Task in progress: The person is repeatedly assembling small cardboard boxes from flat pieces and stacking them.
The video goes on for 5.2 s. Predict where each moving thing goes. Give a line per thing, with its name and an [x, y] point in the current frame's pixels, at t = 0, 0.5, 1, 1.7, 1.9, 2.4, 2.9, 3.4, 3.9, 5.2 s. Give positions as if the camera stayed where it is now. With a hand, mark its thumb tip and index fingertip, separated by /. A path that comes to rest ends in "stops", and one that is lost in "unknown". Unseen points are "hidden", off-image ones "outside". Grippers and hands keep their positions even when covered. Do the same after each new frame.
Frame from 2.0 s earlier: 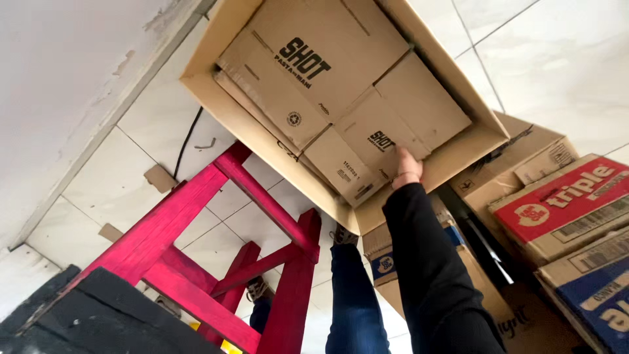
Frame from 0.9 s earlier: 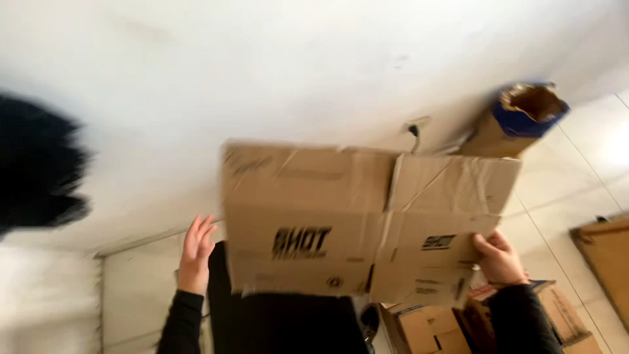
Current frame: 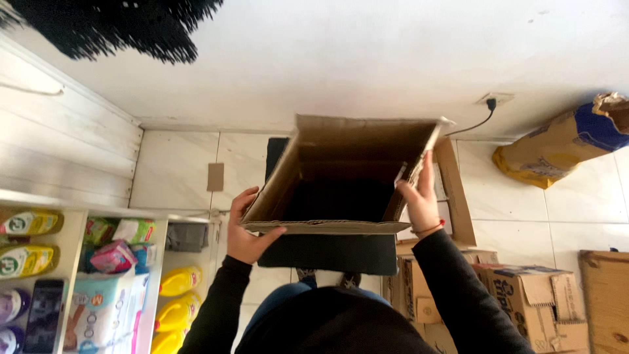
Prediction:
brown SHOT cardboard box: [344, 179] [348, 184] [342, 209] [343, 202] [342, 205] [346, 207] [349, 208] [345, 210] [347, 208] [358, 217]
left hand: [283, 226]/[252, 193] [303, 229]/[292, 235] [309, 228]/[284, 199] [333, 186]/[295, 167] [325, 192]/[296, 168] [299, 190]/[284, 168] [300, 192]/[299, 166] [302, 193]/[302, 161] [322, 188]/[308, 165] [314, 212]/[289, 183]
right hand: [399, 184]/[431, 151] [424, 208]/[422, 172] [378, 240]/[374, 205] [356, 191]/[347, 185] [342, 162]/[327, 147] [354, 189]/[335, 184] [353, 200]/[333, 192] [352, 203]/[334, 196] [348, 200]/[336, 192] [407, 227]/[422, 215]

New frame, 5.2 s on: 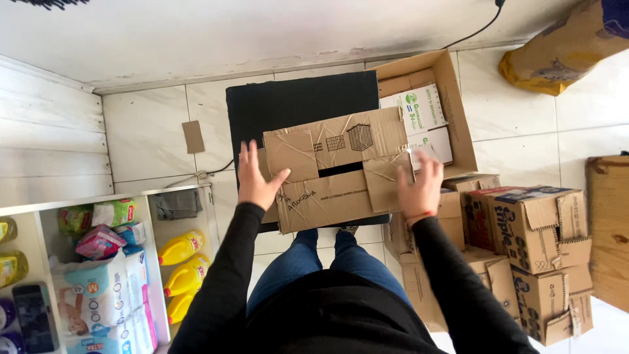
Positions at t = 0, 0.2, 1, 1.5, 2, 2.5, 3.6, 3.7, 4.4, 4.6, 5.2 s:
brown SHOT cardboard box: [339, 169] [333, 171] [300, 130] [308, 137] [306, 141] [318, 147] [326, 143] [328, 144] [329, 147] [329, 142] [336, 134]
left hand: [289, 172]/[254, 143] [300, 181]/[267, 173] [234, 173]/[226, 169] [256, 195]/[235, 154] [339, 136]/[337, 99] [319, 48]/[314, 57] [249, 147]/[267, 139] [256, 144]/[267, 142] [269, 137]/[268, 136] [272, 136]/[270, 134] [278, 138]/[284, 139]
right hand: [397, 172]/[413, 156] [387, 168]/[395, 162] [390, 159]/[385, 134] [381, 167]/[384, 143] [390, 168]/[383, 124] [370, 174]/[364, 146] [293, 194]/[274, 152] [296, 194]/[279, 158] [298, 207]/[301, 208] [291, 219]/[294, 218] [281, 200]/[293, 195]

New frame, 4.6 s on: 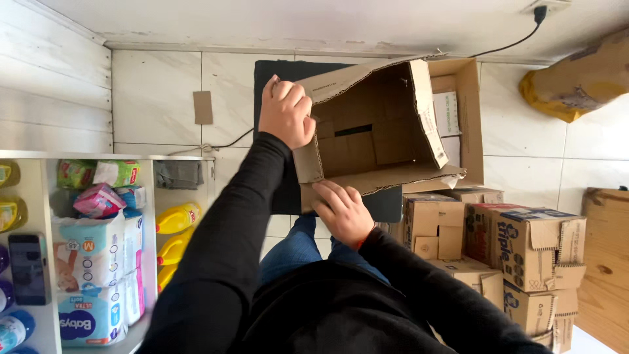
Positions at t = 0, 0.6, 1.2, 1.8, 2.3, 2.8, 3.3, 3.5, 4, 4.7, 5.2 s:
brown SHOT cardboard box: [364, 131] [370, 124] [373, 133] [348, 160] [354, 150] [361, 141] [365, 133] [365, 131] [359, 131] [349, 128] [388, 155]
left hand: [304, 116]/[302, 113] [310, 119]/[314, 121] [342, 136]/[332, 103] [320, 185]/[340, 131] [354, 147]/[363, 101] [369, 118]/[367, 86] [345, 97]/[374, 79] [339, 99]/[368, 86] [341, 115]/[351, 98] [310, 132]/[281, 109] [341, 138]/[325, 107]
right hand: [314, 204]/[317, 203] [304, 183]/[317, 179] [384, 154]/[395, 131] [399, 173]/[418, 160] [363, 149]/[411, 117] [385, 113]/[421, 89] [414, 100]/[417, 82] [423, 96]/[421, 81] [371, 105]/[404, 82] [382, 154]/[408, 133] [403, 208]/[445, 192]

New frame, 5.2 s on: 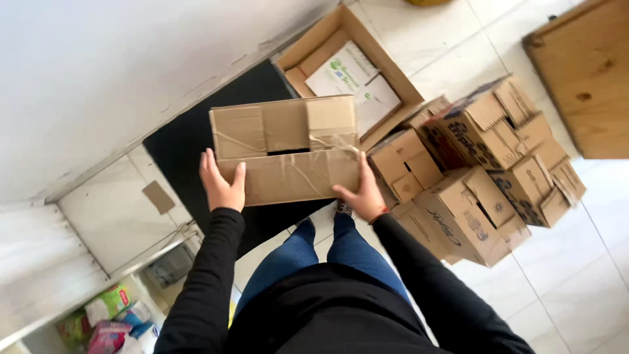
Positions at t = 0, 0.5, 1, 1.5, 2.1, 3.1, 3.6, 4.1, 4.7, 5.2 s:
brown SHOT cardboard box: [287, 150] [247, 158] [250, 163] [229, 166] [218, 157] [214, 157] [225, 159] [232, 157] [227, 152] [234, 152]
left hand: [241, 163]/[211, 147] [233, 179]/[178, 169] [209, 194]/[179, 192] [191, 210]/[171, 211] [149, 184]/[145, 181] [126, 184]/[119, 149] [150, 166]/[153, 164] [223, 172]/[172, 137] [229, 178]/[195, 147] [175, 176]/[175, 157]
right hand: [327, 185]/[356, 147] [306, 196]/[317, 159] [266, 174]/[248, 128] [222, 186]/[199, 170] [251, 132]/[218, 89] [206, 140]/[186, 123] [194, 128]/[192, 119] [190, 143]/[180, 124] [217, 94]/[183, 81] [271, 115]/[260, 99]

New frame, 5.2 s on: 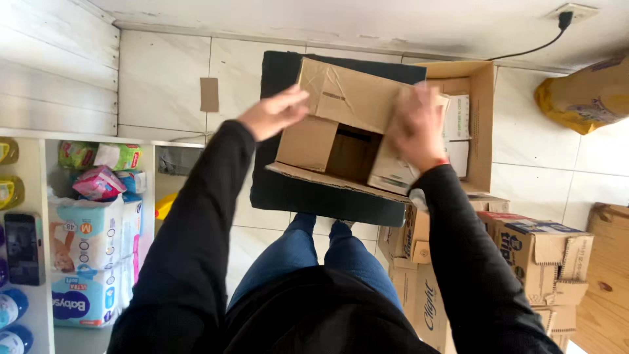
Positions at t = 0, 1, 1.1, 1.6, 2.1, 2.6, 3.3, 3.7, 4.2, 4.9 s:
brown SHOT cardboard box: [354, 128] [339, 120] [340, 120] [330, 149] [320, 139] [322, 131] [327, 129] [352, 125] [346, 148] [387, 180]
left hand: [304, 114]/[304, 93] [339, 132]/[295, 92] [346, 143]/[298, 100] [308, 171]/[298, 112] [321, 87]/[329, 60] [297, 63]/[316, 54] [282, 144]/[248, 114] [300, 106]/[269, 88] [335, 103]/[312, 95] [392, 149]/[372, 126]
right hand: [403, 121]/[407, 100] [346, 212]/[346, 187] [352, 212]/[347, 188] [355, 180]/[360, 151] [327, 94]/[329, 70] [349, 69]/[349, 54] [330, 95]/[349, 64] [398, 120]/[424, 111] [390, 206]/[401, 193] [428, 247]/[440, 243]

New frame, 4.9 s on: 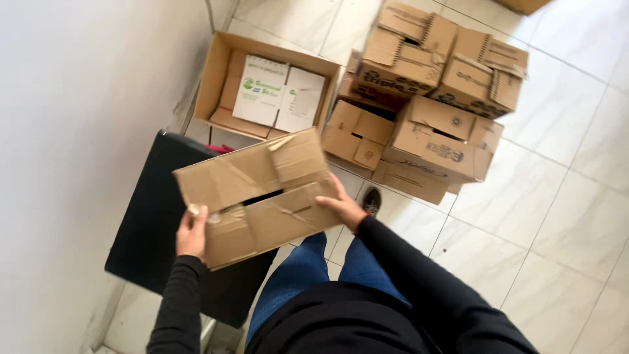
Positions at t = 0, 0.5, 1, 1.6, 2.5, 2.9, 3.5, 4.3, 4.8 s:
brown SHOT cardboard box: [258, 197] [430, 165] [465, 141] [444, 141] [454, 171] [447, 151] [454, 145] [454, 145] hidden
left hand: [208, 201]/[193, 204] [361, 136]/[356, 139] [414, 137]/[400, 113] [410, 128]/[398, 106] [413, 147]/[397, 127] [408, 133]/[397, 117] [383, 140]/[372, 126] [261, 124]/[252, 113] unknown
right hand: [312, 196]/[327, 170] [487, 183]/[497, 168] [526, 177]/[527, 162] [495, 183]/[487, 183] [500, 188]/[489, 185] [502, 187]/[491, 184] [493, 200]/[487, 198] [309, 148]/[307, 148] [323, 117]/[329, 120]

